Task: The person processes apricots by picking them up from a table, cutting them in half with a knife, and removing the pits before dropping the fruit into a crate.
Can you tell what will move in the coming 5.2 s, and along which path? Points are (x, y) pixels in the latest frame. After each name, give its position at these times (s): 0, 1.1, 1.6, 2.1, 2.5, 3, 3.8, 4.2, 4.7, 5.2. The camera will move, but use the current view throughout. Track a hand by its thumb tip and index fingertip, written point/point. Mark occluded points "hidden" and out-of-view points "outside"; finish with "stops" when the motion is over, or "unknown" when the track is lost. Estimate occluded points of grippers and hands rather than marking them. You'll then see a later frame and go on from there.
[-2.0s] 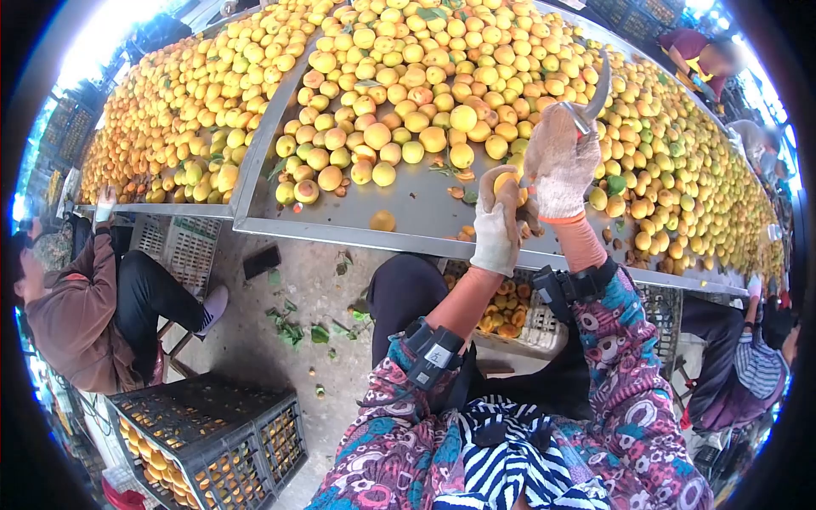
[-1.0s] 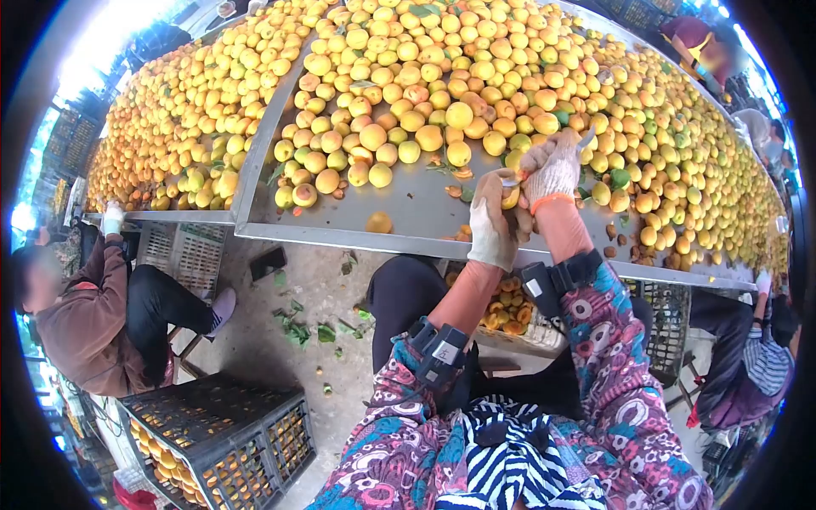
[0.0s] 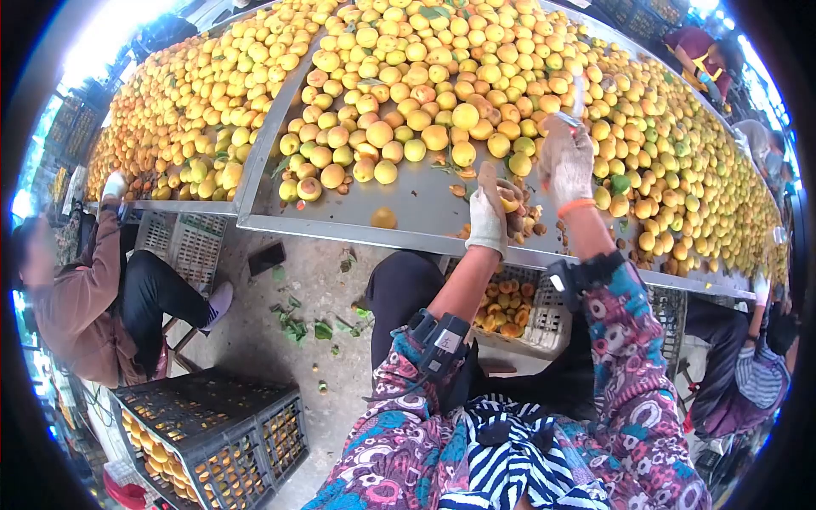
curved knife with red handle: (573, 122) (596, 211) (598, 211) (560, 223) (549, 215) (550, 214) (546, 214) (550, 215) (544, 224) (519, 207)
yellow apricot: (520, 164) hidden (477, 199) (519, 186) (508, 179) (500, 172) (499, 173) (500, 174) stops
left hand: (482, 160)/(512, 190) (445, 205)/(431, 196) (480, 206)/(478, 182) (515, 192)/(516, 162) (513, 189)/(509, 154) (509, 188)/(500, 151) (511, 190)/(498, 157) (512, 192)/(501, 159) (511, 198)/(500, 171) (489, 166)/(498, 174)
right hand: (554, 118)/(550, 123) (587, 212)/(582, 212) (599, 214)/(585, 210) (556, 232)/(557, 223) (542, 227)/(545, 219) (540, 227)/(545, 212) (536, 228)/(542, 217) (540, 229)/(545, 217) (535, 236)/(541, 230) (514, 219)/(519, 191)

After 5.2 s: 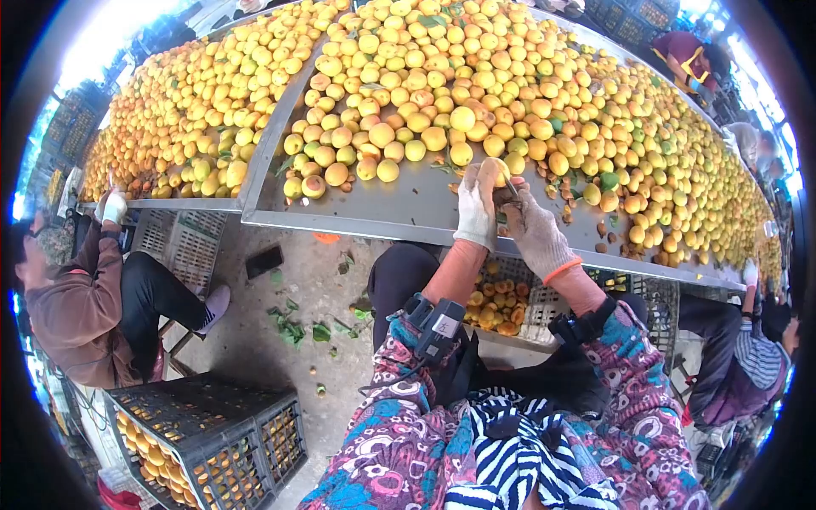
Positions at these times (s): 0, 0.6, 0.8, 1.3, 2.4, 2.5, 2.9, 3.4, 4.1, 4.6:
curved knife with red handle: (516, 199) (512, 185) (508, 187) (515, 193) (645, 206) (633, 211) (643, 206) (655, 238) (701, 283) (658, 249)
orange-red apricot: hidden hidden hidden hidden (615, 202) (615, 202) (629, 219) (575, 240) (616, 286) (585, 249)
left hand: (488, 160)/(496, 168) (486, 161)/(513, 160) (474, 160)/(499, 160) (497, 165)/(501, 164) (569, 256)/(570, 248) (574, 262)/(574, 257) (605, 226)/(605, 224) (576, 225)/(599, 229) (610, 261)/(621, 266) (573, 255)/(578, 260)
right hand: (512, 210)/(515, 184) (509, 195)/(514, 178) (507, 195)/(512, 179) (505, 201)/(504, 192) (647, 220)/(647, 210) (637, 223)/(636, 214) (637, 226)/(638, 215) (645, 243)/(633, 243) (693, 269)/(691, 249) (662, 245)/(655, 232)

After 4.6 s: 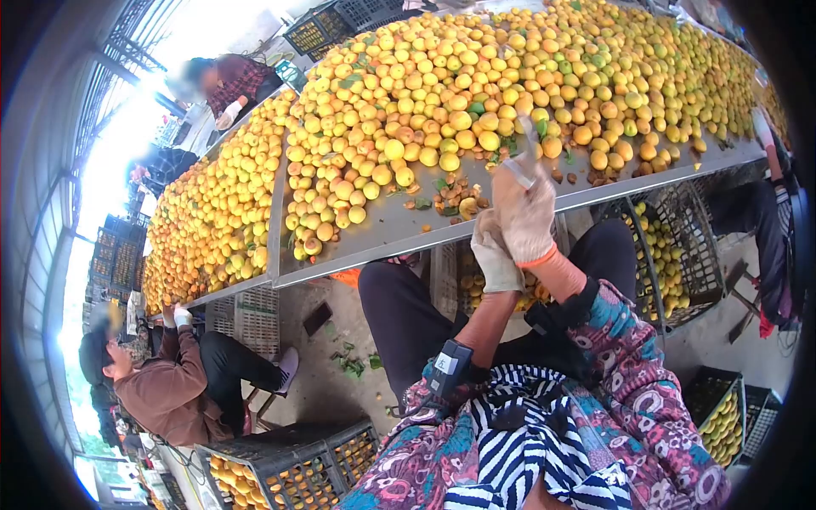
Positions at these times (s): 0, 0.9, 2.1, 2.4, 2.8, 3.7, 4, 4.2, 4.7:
curved knife with red handle: (525, 168) (532, 120) (493, 170) (523, 164) (533, 173) (491, 183) (503, 191) (512, 186) (532, 183)
orange-red apricot: (489, 205) (466, 185) hidden hidden hidden hidden hidden hidden hidden
yellow-green apricot: hidden hidden (308, 247) (308, 247) (303, 247) (614, 212) hidden hidden hidden
left hand: (483, 215)/(501, 216) (445, 166)/(470, 170) (455, 183)/(453, 176) (501, 225)/(491, 207) (320, 245)/(306, 243) (612, 213)/(610, 196) (638, 190)/(635, 178) (548, 223)/(548, 211) (301, 250)/(289, 246)
right hand: (523, 163)/(515, 155) (516, 104)/(508, 118) (469, 183)/(473, 182) (496, 174)/(499, 172) (503, 181)/(509, 182) (506, 189)/(500, 189) (500, 195)/(497, 191) (503, 192)/(501, 186) (503, 189)/(506, 185)

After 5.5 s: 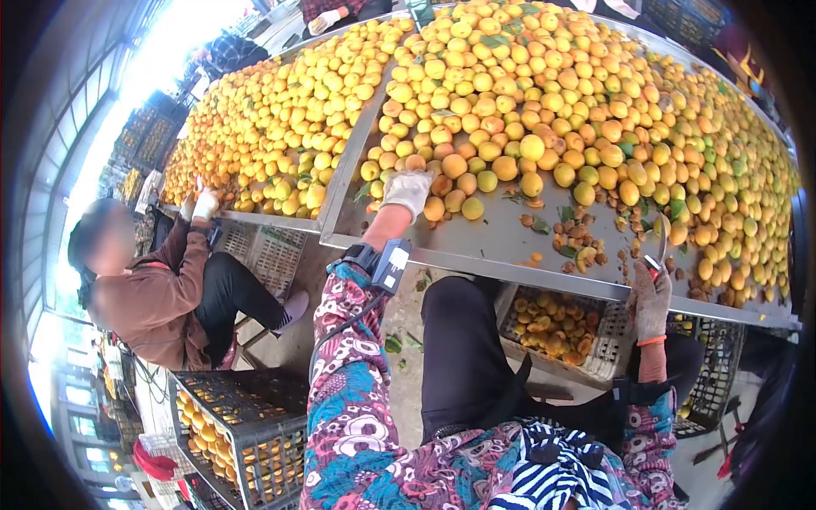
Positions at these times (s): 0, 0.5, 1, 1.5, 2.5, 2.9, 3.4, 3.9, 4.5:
curved knife with red handle: (654, 264) (644, 265) (625, 229) (628, 247) stops
handful of green apricots: hidden hidden hidden (436, 217) (438, 214) (590, 259) hidden hidden hidden
left hand: (425, 186)/(428, 180) (524, 215)/(516, 190) (461, 194)/(459, 192) (416, 191)/(419, 191) (421, 187)/(424, 185) (586, 240)/(580, 211) (742, 354)/(741, 349) (395, 171)/(381, 165) (482, 183)/(474, 175)
right hand: (640, 265)/(641, 260) (642, 264)/(643, 258) (632, 244)/(639, 237) (528, 214)/(523, 192) (486, 210)/(477, 189) (595, 273)/(599, 228) (739, 380)/(749, 367) (624, 252)/(614, 237) (528, 225)/(525, 217)

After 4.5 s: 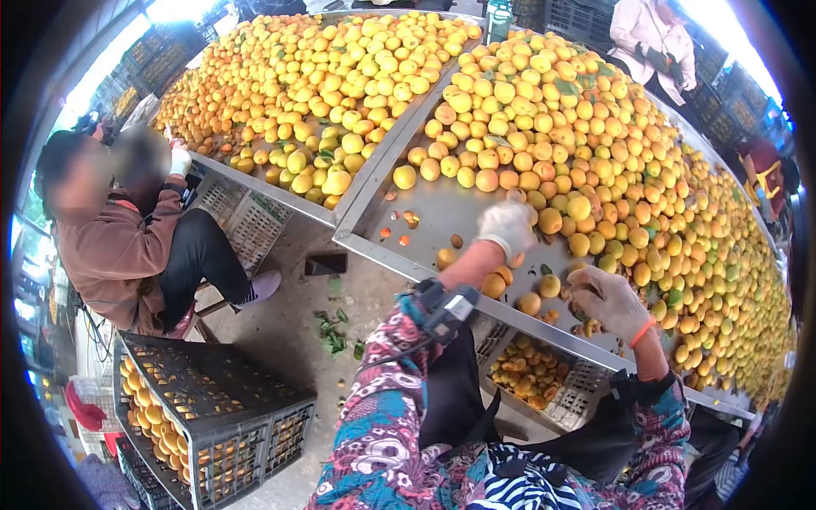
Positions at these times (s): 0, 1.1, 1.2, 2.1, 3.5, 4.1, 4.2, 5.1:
yellow-green apricot: hidden hidden hidden hidden (640, 247) (676, 276) (670, 264) (680, 446)
left hand: (529, 230)/(522, 218) (666, 371)/(679, 335) (685, 415)/(706, 385) (626, 308)/(629, 303) (627, 291)/(626, 288) (610, 256)/(611, 254) (604, 245)/(605, 244) (611, 257)/(612, 254)
right hand: (579, 295)/(575, 285) (676, 368)/(665, 335) (695, 398)/(687, 363) (678, 291)/(685, 283) (635, 262)/(635, 235) (666, 286)/(669, 270) (659, 276)/(666, 259) (694, 437)/(706, 433)

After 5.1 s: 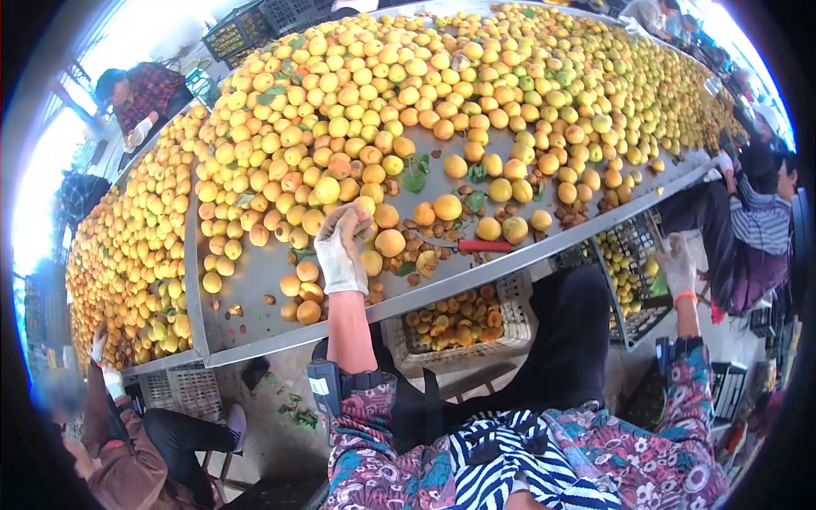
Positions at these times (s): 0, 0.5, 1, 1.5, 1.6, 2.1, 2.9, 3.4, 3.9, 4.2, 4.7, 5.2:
curved knife with red handle: (469, 245) (469, 245) (469, 245) (469, 245) (469, 245) (469, 245) (469, 245) (463, 245) (491, 193) (504, 220) (498, 306) (507, 321)
pair of yellow-green apricots: hidden hidden hidden (403, 167) (421, 168) hidden hidden hidden hidden hidden hidden hidden
greenish apricots: hidden hidden hidden hidden hidden hidden hidden hidden hidden (353, 226) (331, 203) (566, 171)
left hand: (352, 212)/(355, 206) (341, 209)/(349, 204) (331, 212)/(342, 207) (302, 213)/(310, 207) (304, 213)/(312, 206) (271, 237)/(278, 230) (286, 218)/(296, 212) (330, 215)/(336, 210) (337, 240)/(335, 233) (381, 241)/(379, 222) (355, 209)/(339, 193) (572, 186)/(543, 160)
right hand: (661, 246)/(671, 231) (403, 131)/(387, 127) (428, 166)/(429, 152) (391, 162)/(384, 155) (416, 155)/(402, 152) (651, 242)/(652, 232) (368, 217)/(356, 191) (483, 253)/(485, 242) (491, 191)/(484, 192) (503, 218)/(491, 220) (500, 311)/(491, 312) (515, 322)/(507, 329)

